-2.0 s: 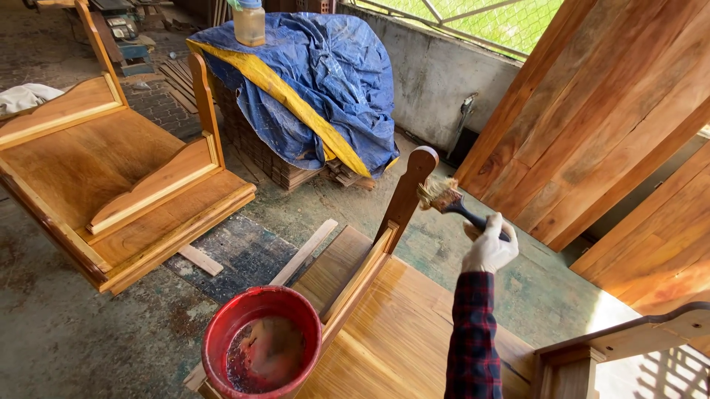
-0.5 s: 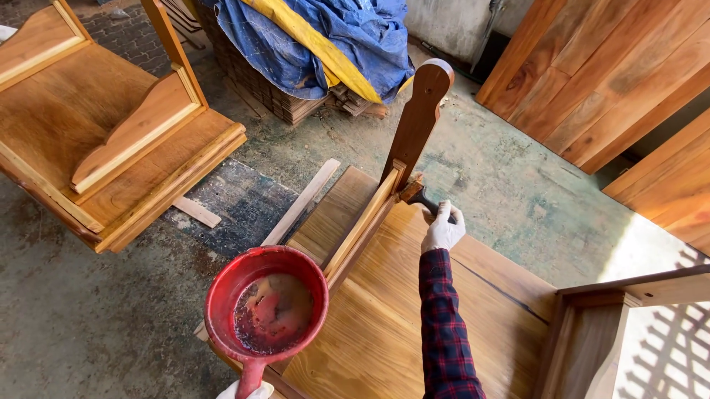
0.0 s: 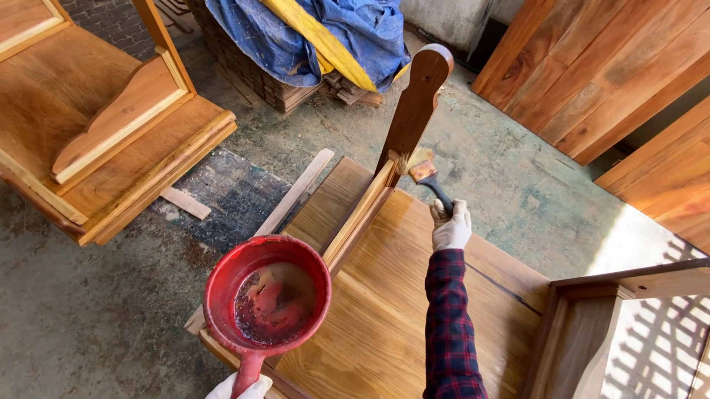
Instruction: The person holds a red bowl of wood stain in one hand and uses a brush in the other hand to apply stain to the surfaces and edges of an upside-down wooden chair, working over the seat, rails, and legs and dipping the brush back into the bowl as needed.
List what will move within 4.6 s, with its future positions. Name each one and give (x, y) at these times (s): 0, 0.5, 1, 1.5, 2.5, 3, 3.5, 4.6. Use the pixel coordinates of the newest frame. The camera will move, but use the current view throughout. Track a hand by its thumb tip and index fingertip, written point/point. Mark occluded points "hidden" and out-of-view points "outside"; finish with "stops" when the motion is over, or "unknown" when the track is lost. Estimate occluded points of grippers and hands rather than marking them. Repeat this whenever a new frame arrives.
red plastic bowl with handle: hidden (245, 295) (224, 300) (220, 300) (247, 278) (259, 256) (279, 262) (384, 272)
black-handled paintbrush: (428, 181) (393, 219) (367, 285) (358, 295) (391, 346) (373, 331) (412, 355) (380, 299)
right hand: (465, 199)/(457, 201) (409, 230)/(406, 234) (399, 264)/(397, 269) (387, 294)/(387, 299) (433, 357)/(430, 360) (371, 331)/(374, 338) (433, 357)/(432, 360) (374, 345)/(386, 344)

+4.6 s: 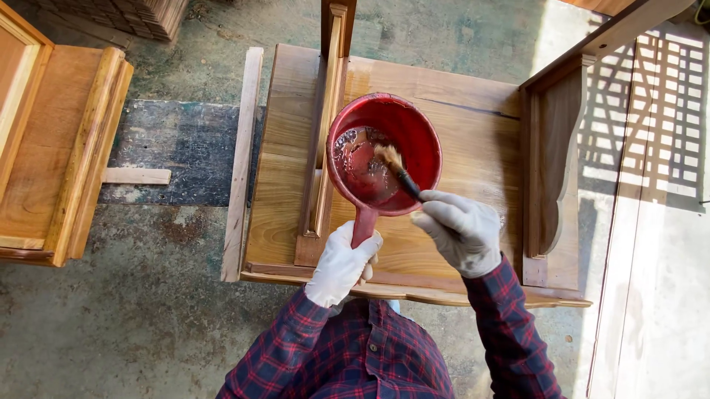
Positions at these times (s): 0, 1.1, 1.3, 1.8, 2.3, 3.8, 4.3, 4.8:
red plastic bowl with handle: (383, 155) (187, 190) (181, 190) (230, 177) (238, 180) hidden hidden hidden
black-handled paintbrush: (402, 174) (406, 214) (509, 220) (377, 205) (405, 193) (408, 143) (520, 130) (387, 101)
left hand: (379, 239)/(377, 242) (206, 292)/(217, 286) (199, 289)/(209, 283) (235, 278)/(245, 273) (252, 284)/(261, 279) unknown
right hand: (415, 218)/(427, 211) (438, 210)/(437, 212) (514, 215)/(515, 220) (402, 201)/(401, 201) (399, 202)/(402, 204) (402, 150)/(404, 152) (509, 123)/(509, 131) (419, 89)/(415, 97)

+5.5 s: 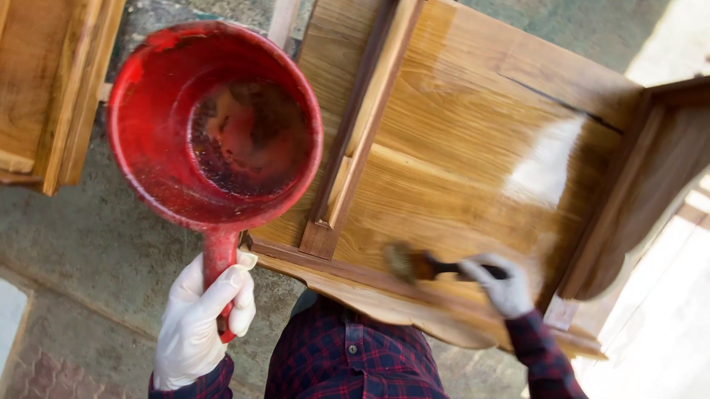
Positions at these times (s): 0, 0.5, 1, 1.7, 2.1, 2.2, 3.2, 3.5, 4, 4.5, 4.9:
red plastic bowl with handle: (215, 129) (184, 121) (191, 118) (207, 99) (209, 100) (215, 100) (206, 128) (217, 119) (229, 119) (251, 134) (279, 142)
black-handled paintbrush: (432, 266) (431, 242) (558, 269) (499, 282) (398, 257) (363, 248) (384, 245) (540, 296) (368, 248) (503, 268) (408, 241)
left hand: (236, 274)/(245, 263) (196, 260)/(210, 251) (189, 253)/(204, 245) (185, 241)/(200, 233) (192, 240)/(206, 231) (193, 243)/(208, 234) (198, 273)/(208, 262) (200, 267)/(212, 257) (207, 265)/(221, 257) (222, 273)/(232, 261) (236, 270)/(246, 258)
right hand: (469, 265)/(466, 265) (428, 250)/(431, 250) (544, 263)/(544, 266) (523, 281)/(524, 282) (400, 253)/(406, 253) (391, 252)/(391, 251) (413, 251)/(409, 247) (536, 285)/(538, 283) (409, 254)/(408, 252) (502, 271)/(504, 274) (437, 250)/(437, 249)

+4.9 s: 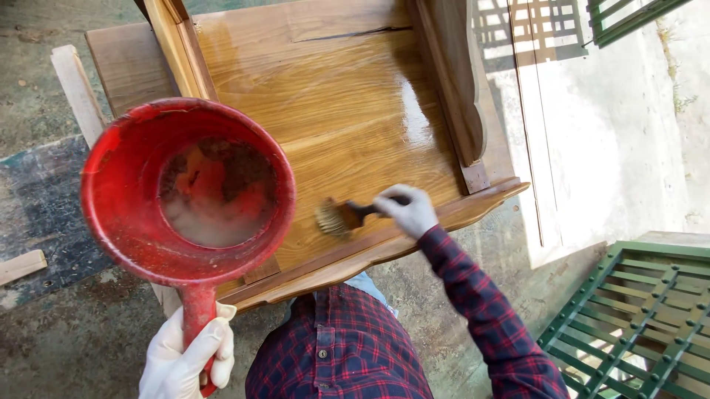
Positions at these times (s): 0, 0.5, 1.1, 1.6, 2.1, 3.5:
red plastic bowl with handle: (189, 193) (227, 196) (248, 164) (258, 139) (253, 140) hidden
black-handled paintbrush: (355, 213) (456, 162) (433, 16) (427, 47) (428, 179) (289, 94)
left hand: (222, 326)/(226, 313) (258, 307)/(258, 297) (314, 261)/(309, 251) (312, 237)/(312, 235) (298, 247)/(299, 242) unknown
right hand: (380, 203)/(380, 203) (448, 133)/(452, 134) (425, 2)/(425, 1) (423, 34)/(422, 29) (435, 181)/(434, 179) (301, 75)/(302, 78)

